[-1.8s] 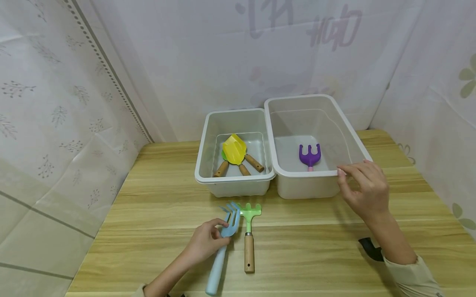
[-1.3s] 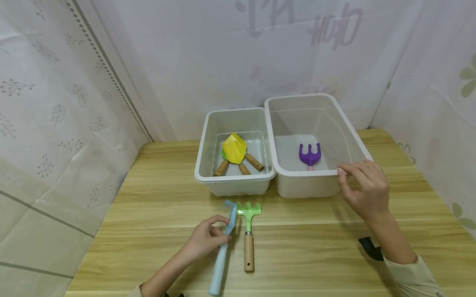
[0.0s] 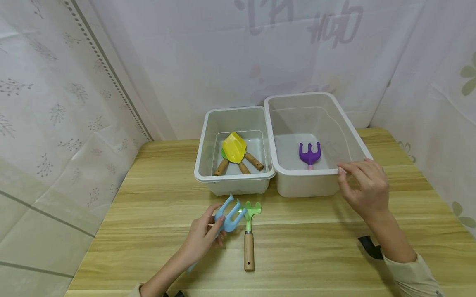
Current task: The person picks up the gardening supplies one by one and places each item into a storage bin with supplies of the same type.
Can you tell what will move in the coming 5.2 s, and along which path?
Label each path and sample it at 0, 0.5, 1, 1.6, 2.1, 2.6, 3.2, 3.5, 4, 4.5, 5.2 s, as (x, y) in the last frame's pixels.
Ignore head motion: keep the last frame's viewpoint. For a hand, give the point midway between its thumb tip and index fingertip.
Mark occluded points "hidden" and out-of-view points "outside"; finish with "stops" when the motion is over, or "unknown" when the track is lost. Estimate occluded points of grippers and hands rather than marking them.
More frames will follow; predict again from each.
light blue plastic garden fork: (221, 229) (220, 227) (218, 222) (220, 217) (221, 213) (221, 210) (223, 206) (225, 203) (230, 196) (239, 189) (243, 179)
left hand: (220, 213) (220, 210) (218, 205) (219, 200) (221, 196) (221, 192) (223, 188) (226, 184) (232, 177) (242, 172) (247, 161)

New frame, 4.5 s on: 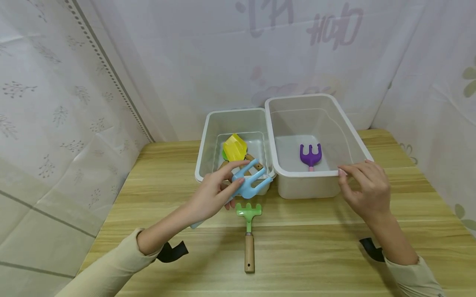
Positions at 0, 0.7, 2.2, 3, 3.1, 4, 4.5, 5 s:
light blue plastic garden fork: (239, 191) (244, 180) (256, 164) (266, 157) (271, 155) (279, 146) (285, 144) (290, 140)
left hand: (242, 174) (247, 163) (260, 147) (274, 138) (277, 136) (287, 128) (293, 127) (297, 122)

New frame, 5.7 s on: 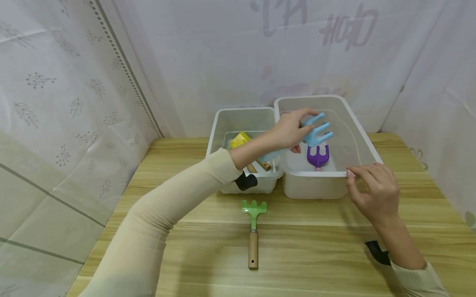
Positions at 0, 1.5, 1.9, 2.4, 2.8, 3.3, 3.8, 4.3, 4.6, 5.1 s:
light blue plastic garden fork: (305, 136) (315, 132) (317, 130) (319, 130) (319, 130) (301, 155) stops
left hand: (313, 120) (322, 114) (324, 113) (325, 113) (323, 112) (323, 111) (323, 107) (322, 108) (316, 109) (313, 110)

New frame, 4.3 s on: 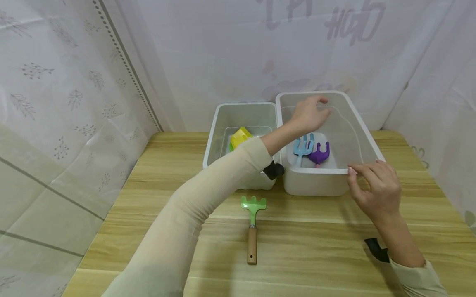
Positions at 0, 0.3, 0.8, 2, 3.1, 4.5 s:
left hand: (325, 104) (319, 105) (316, 106) (307, 116) (304, 132) (285, 158)

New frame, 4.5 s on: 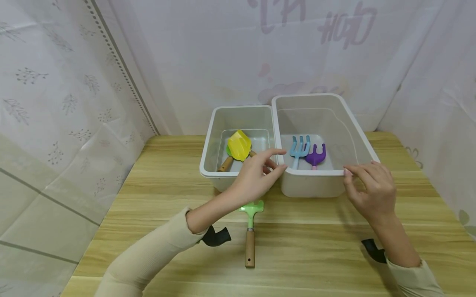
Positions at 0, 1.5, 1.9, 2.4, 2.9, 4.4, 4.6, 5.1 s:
left hand: (281, 160) (256, 191) (249, 200) (247, 210) (248, 216) (243, 221) stops

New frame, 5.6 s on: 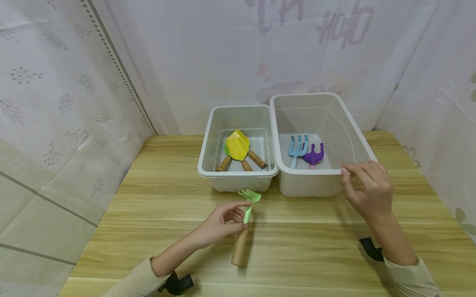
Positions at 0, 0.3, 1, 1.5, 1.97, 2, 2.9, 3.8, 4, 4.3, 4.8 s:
green rake with wooden handle: (245, 224) (246, 223) (248, 220) (249, 216) (250, 213) (250, 212) (255, 203) (260, 193) (262, 190) (263, 184) (266, 176)
left hand: (243, 217) (245, 216) (248, 211) (249, 206) (250, 203) (250, 203) (255, 194) (261, 185) (262, 181) (262, 176) (265, 166)

